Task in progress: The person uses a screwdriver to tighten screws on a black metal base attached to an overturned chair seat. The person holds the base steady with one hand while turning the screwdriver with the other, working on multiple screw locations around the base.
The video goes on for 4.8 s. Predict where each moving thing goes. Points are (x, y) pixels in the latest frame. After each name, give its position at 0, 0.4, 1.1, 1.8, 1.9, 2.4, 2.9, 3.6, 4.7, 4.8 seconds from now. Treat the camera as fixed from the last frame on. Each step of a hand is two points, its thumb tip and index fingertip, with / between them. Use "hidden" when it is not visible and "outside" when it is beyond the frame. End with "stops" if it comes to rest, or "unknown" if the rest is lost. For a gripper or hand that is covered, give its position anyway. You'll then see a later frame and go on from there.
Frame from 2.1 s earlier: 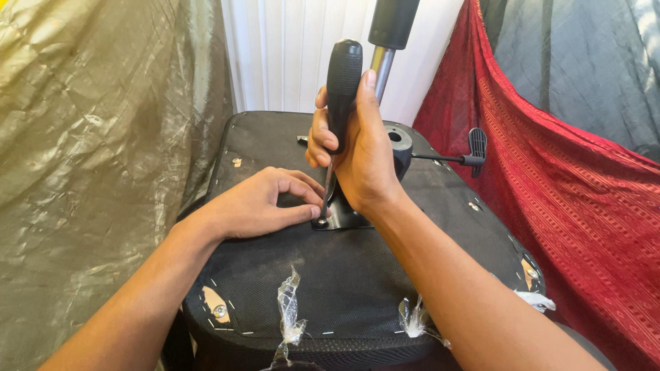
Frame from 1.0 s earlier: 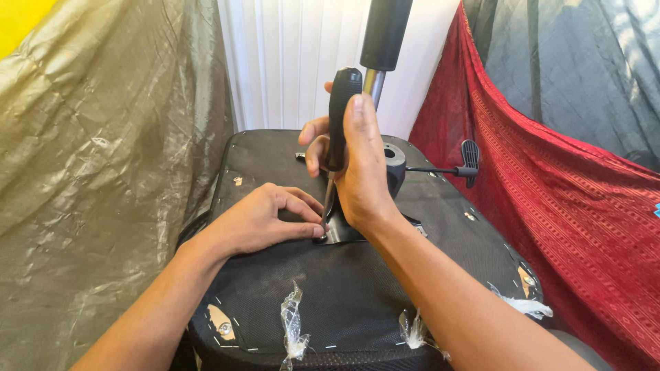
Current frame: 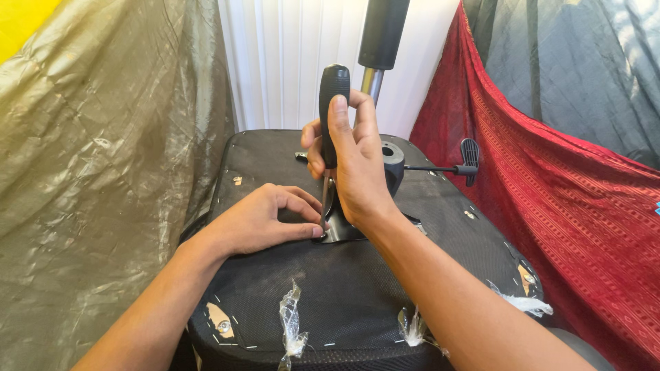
left hand: (316, 235)/(322, 229) (310, 231)/(319, 230) (292, 227)/(316, 226) (295, 227)/(315, 228) (294, 226)/(316, 228) (292, 228)/(322, 225) (307, 231)/(321, 229) (317, 229)/(322, 228) (302, 218)/(318, 211) (301, 218)/(319, 212)
right hand: (340, 100)/(329, 99) (340, 97)/(311, 100) (325, 109)/(320, 102) (316, 112)/(321, 109) (324, 110)/(320, 117) (347, 100)/(312, 109) (343, 101)/(333, 117) (342, 101)/(327, 115) (355, 95)/(295, 124) (359, 94)/(297, 119)

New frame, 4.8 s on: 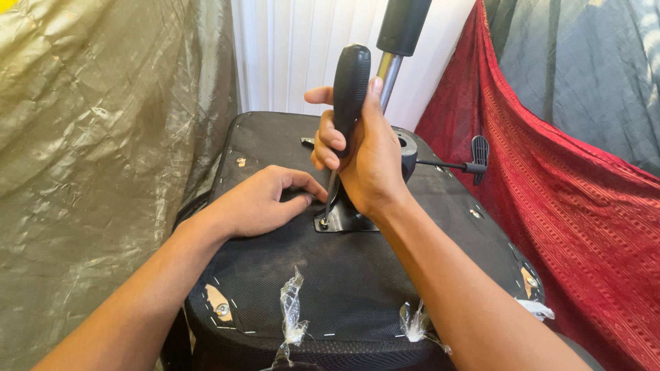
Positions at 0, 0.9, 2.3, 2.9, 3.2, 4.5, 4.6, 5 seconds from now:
left hand: (308, 203)/(326, 199) (311, 202)/(326, 197) (321, 218)/(325, 215) (309, 215)/(323, 217) stops
right hand: (384, 77)/(314, 99) (375, 82)/(330, 101) (382, 81)/(320, 102) (387, 83)/(323, 112) (392, 83)/(328, 113) (396, 84)/(330, 118) (394, 84)/(331, 114) (388, 81)/(330, 110)

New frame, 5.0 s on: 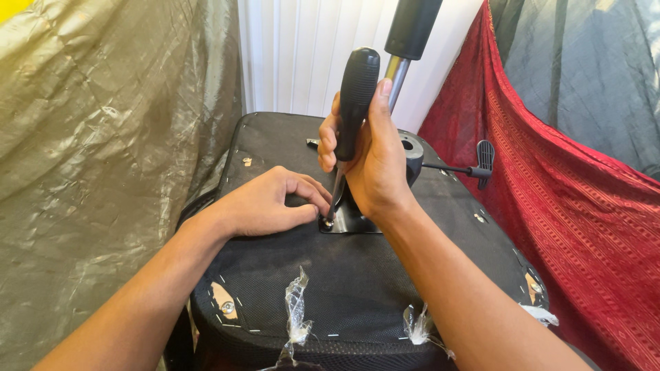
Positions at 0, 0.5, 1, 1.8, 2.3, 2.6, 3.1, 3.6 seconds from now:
left hand: (311, 214)/(325, 215) (322, 217)/(327, 213) (323, 218)/(328, 214) (316, 210)/(333, 198) (321, 212)/(329, 212) (318, 207)/(333, 196) (323, 216)/(332, 201) (323, 219)/(334, 203)
right hand: (394, 82)/(337, 111) (401, 82)/(337, 118) (402, 82)/(336, 119) (393, 77)/(331, 113) (390, 81)/(330, 114) (397, 82)/(329, 115) (402, 85)/(338, 122) (409, 87)/(345, 128)

